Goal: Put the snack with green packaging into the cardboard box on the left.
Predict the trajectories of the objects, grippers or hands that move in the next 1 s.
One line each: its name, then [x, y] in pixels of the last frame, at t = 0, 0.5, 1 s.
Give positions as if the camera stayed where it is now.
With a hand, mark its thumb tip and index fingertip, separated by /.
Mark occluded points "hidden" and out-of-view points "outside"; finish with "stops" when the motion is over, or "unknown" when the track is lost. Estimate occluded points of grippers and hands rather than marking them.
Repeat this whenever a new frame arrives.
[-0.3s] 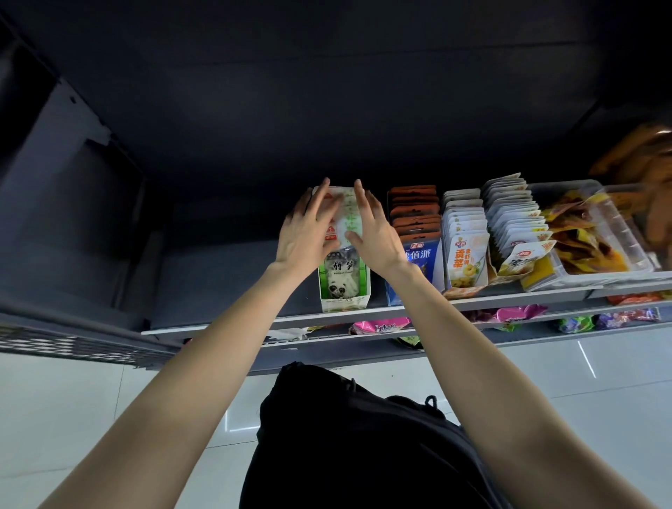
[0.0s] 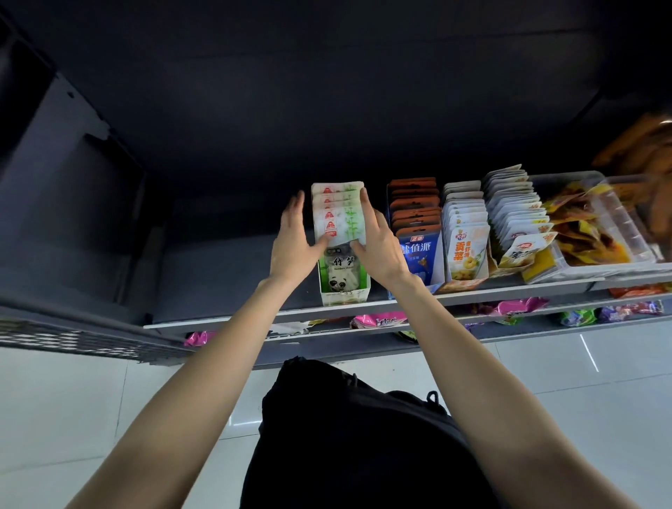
green and white cardboard box of snack packets: [341, 246] [352, 242] [360, 243]
left hand: [331, 235]/[299, 192] [336, 250]/[328, 207] [345, 252]/[323, 216]
right hand: [355, 239]/[365, 188] [388, 269]/[385, 229] [389, 269]/[388, 238]

